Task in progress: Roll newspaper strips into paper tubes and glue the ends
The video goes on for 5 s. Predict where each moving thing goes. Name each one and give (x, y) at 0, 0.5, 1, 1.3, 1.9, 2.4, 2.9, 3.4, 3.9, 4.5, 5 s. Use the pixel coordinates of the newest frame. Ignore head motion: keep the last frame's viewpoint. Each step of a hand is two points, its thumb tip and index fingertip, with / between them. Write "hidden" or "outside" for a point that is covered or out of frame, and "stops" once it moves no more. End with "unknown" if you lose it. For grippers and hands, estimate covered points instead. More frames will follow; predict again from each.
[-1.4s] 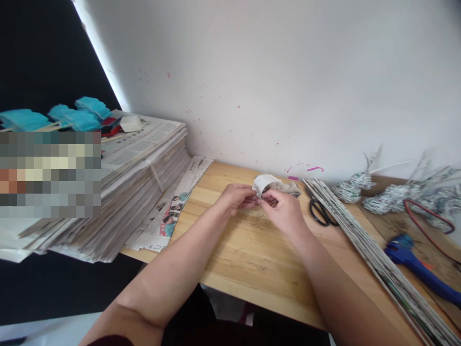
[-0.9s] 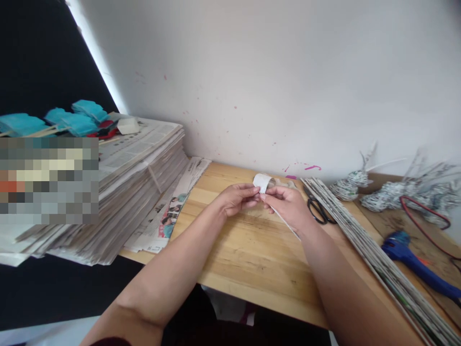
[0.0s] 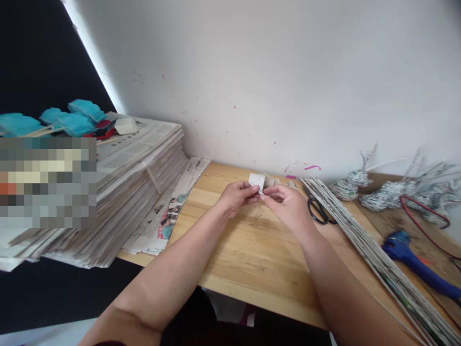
left hand: (263, 187)/(257, 189) (264, 188)/(256, 189) (264, 188)/(256, 190) (265, 191)/(259, 192) (262, 190)/(258, 190) (255, 185)/(252, 186) stops
right hand: (262, 196)/(264, 194) (263, 195)/(264, 198) (260, 195)/(263, 199) (262, 197)/(265, 201) (261, 197)/(261, 199) (262, 195)/(257, 191) (262, 196)/(259, 194) (262, 197)/(261, 200) (262, 200)/(261, 204) (260, 199)/(261, 205) (261, 200)/(260, 211)

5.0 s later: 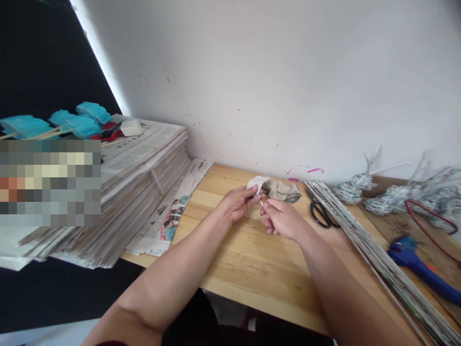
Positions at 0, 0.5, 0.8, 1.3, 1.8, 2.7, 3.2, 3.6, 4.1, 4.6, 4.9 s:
right hand: (264, 203)/(263, 214) (263, 202)/(264, 213) (262, 205)/(262, 205) (261, 203)/(261, 210) (260, 204)/(261, 210) (259, 204)/(261, 206) (260, 204)/(262, 207) (258, 206)/(259, 209) (260, 205)/(260, 204) (261, 203)/(259, 208) (262, 203)/(261, 209)

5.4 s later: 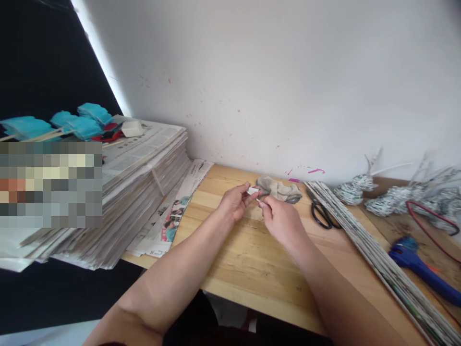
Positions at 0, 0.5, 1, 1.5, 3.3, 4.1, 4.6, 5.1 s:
rolled newspaper tube: (260, 203) (262, 203) (262, 201) (264, 200) (288, 266) (297, 270) stops
blue hot glue gun: (418, 266) (418, 266) (418, 266) (418, 266) hidden (345, 224) (339, 222) (340, 223)
left hand: (248, 185)/(251, 186) (255, 188)/(257, 187) (255, 184)/(257, 185) (259, 190)/(260, 185) (271, 203)/(272, 194) (283, 213)/(285, 201) stops

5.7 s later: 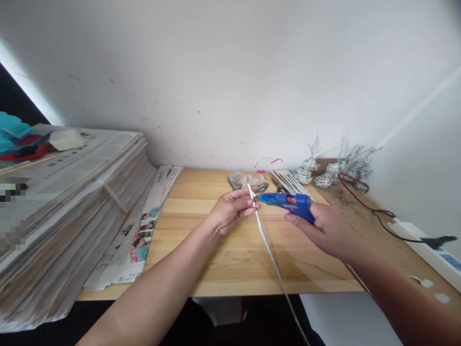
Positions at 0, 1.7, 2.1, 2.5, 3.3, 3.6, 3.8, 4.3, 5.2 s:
rolled newspaper tube: (269, 248) (271, 249) (268, 244) (268, 244) (269, 250) (267, 247) (266, 246) (260, 228) (270, 233)
blue hot glue gun: (292, 203) (344, 208) (353, 218) stops
left hand: (254, 201)/(255, 190) (252, 199)/(253, 185) (250, 195)/(251, 182) (250, 196)/(251, 182) (249, 197)/(247, 181) (248, 198)/(247, 182) (248, 198)/(248, 183) (248, 191)/(246, 189) (239, 187)/(239, 184)
right hand: (289, 215)/(293, 217) (332, 204)/(329, 201) (266, 179)/(247, 187) (268, 183)/(249, 187) (247, 210)/(245, 193) (249, 210)/(243, 194) (255, 212)/(245, 200) (255, 226)/(256, 221) (272, 234)/(267, 239)

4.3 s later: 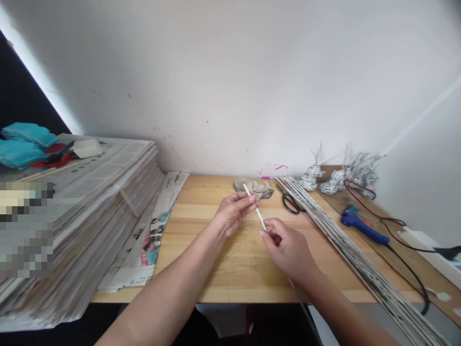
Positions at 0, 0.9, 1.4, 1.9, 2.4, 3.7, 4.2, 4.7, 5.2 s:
rolled newspaper tube: (267, 234) (277, 240) (284, 242) (287, 246) (306, 245) hidden hidden hidden hidden
newspaper strip with color photo: (157, 225) (157, 225) (157, 225) (157, 225) (157, 225) (157, 225) (157, 225) (162, 216) (231, 249)
left hand: (254, 198)/(253, 195) (246, 193)/(246, 190) (266, 215)/(266, 206) (267, 216)/(269, 215) (267, 216)/(268, 212) (242, 193)/(245, 198) (171, 202)/(160, 195) (164, 199)/(162, 198) (232, 207)/(224, 213)
right hand: (262, 232)/(263, 227) (280, 240)/(274, 246) (287, 243)/(284, 254) (289, 248)/(287, 257) (311, 248)/(306, 253) (237, 212)/(238, 216) (236, 211)/(242, 219) (236, 211)/(242, 219) (242, 200)/(236, 210)

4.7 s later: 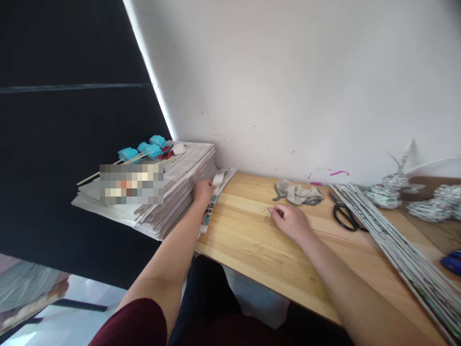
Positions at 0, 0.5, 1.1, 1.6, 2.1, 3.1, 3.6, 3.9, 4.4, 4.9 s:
newspaper strip with color photo: (212, 199) (257, 234) (265, 250) (266, 247) (266, 250) (262, 277) (263, 277) (268, 275) (270, 271) (272, 262)
left hand: (215, 188)/(214, 187) (265, 202)/(258, 206) (280, 236)/(263, 231) (278, 232)/(266, 213) (278, 231)/(278, 216) (278, 329)/(281, 340) (263, 318)/(273, 305) (259, 322)/(268, 321) (264, 207)/(264, 202) (285, 190)/(280, 193)
right hand: (271, 209)/(277, 218) (277, 199)/(271, 208) (293, 189)/(281, 194) (292, 192)/(286, 193) (300, 189)/(284, 191) (286, 196)/(285, 202) (287, 196)/(286, 202) (283, 198)/(283, 206) (278, 201)/(278, 209) (287, 195)/(283, 204)

